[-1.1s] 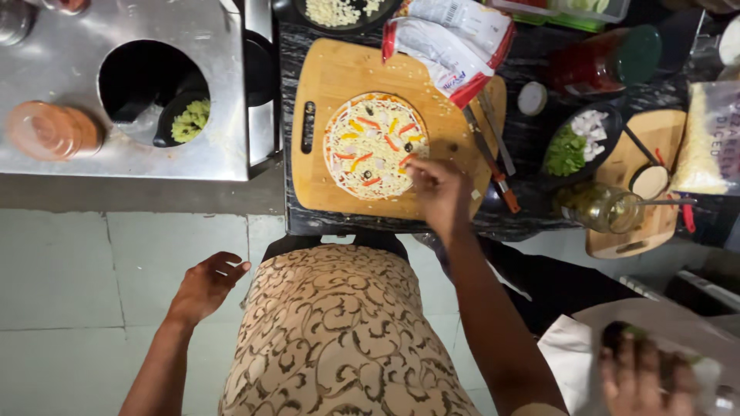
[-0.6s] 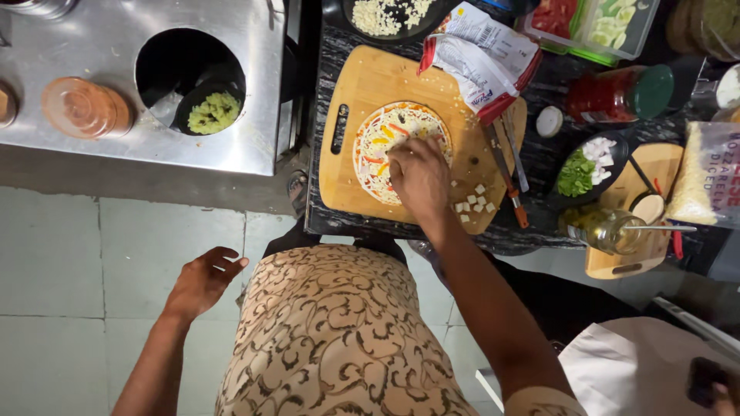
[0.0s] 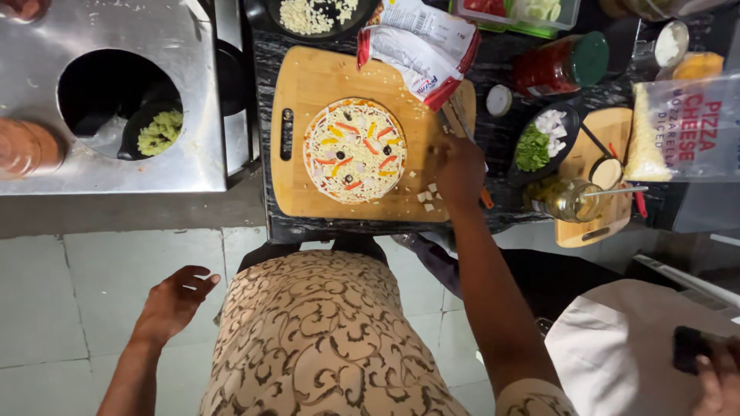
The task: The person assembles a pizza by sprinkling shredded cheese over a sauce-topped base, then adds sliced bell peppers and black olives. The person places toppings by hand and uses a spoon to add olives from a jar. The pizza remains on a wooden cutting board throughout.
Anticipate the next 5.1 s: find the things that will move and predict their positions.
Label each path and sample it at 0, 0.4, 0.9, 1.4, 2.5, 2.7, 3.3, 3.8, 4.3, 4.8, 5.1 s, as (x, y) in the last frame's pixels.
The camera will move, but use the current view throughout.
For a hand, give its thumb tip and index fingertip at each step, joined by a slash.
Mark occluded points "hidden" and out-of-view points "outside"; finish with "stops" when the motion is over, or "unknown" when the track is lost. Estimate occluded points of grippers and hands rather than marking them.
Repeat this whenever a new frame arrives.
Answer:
black olive slice: (426, 153) (424, 154) (399, 142) (375, 130) stops
white cheese cube: hidden hidden hidden hidden hidden (436, 196) (378, 193) (376, 185) stops
white cheese cube: hidden hidden hidden hidden hidden hidden hidden (439, 185) (409, 171) (383, 124) (363, 123)
left hand: (217, 279)/(206, 276) (217, 279)/(206, 276) (214, 281)/(203, 278) (212, 279)/(203, 275) (235, 260)/(224, 256) (229, 266)/(218, 262) (224, 274)/(213, 270) (221, 270)/(210, 266) (218, 271)/(208, 268) (213, 277)/(203, 273) (214, 276)/(204, 272)
right hand: (439, 149)/(439, 142) (420, 156)/(423, 151) (388, 128)/(380, 127) (414, 144)/(398, 131) (437, 209)/(445, 199) (432, 197)/(438, 191) (382, 193)/(385, 188) (437, 193)/(439, 181) (410, 179)/(413, 173) (381, 127)/(381, 120) (365, 119)/(365, 115)

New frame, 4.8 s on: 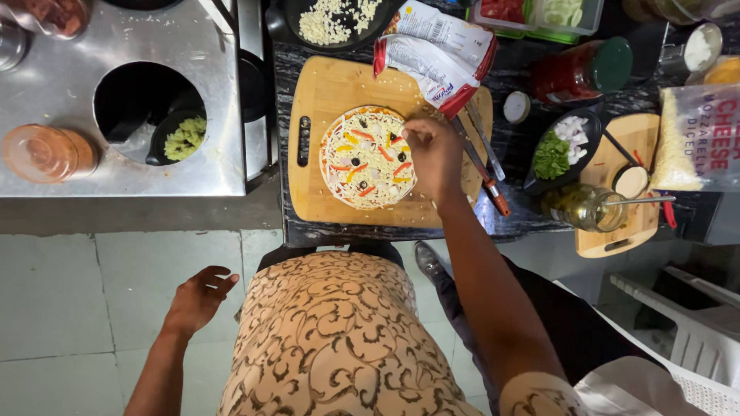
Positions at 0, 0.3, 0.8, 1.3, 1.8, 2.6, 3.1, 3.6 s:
white cheese cube: (405, 133) (385, 131) stops
white cheese cube: hidden hidden (454, 183) (404, 177) (401, 147) hidden hidden hidden
white cheese cube: hidden hidden hidden hidden hidden (437, 208) (392, 173) hidden
right hand: (401, 134)/(402, 127) (385, 126)/(386, 123) (461, 184)/(465, 177) (404, 179)/(408, 170) (408, 151)/(409, 144) (436, 209)/(440, 202) (399, 172)/(398, 168) (461, 205)/(469, 199)

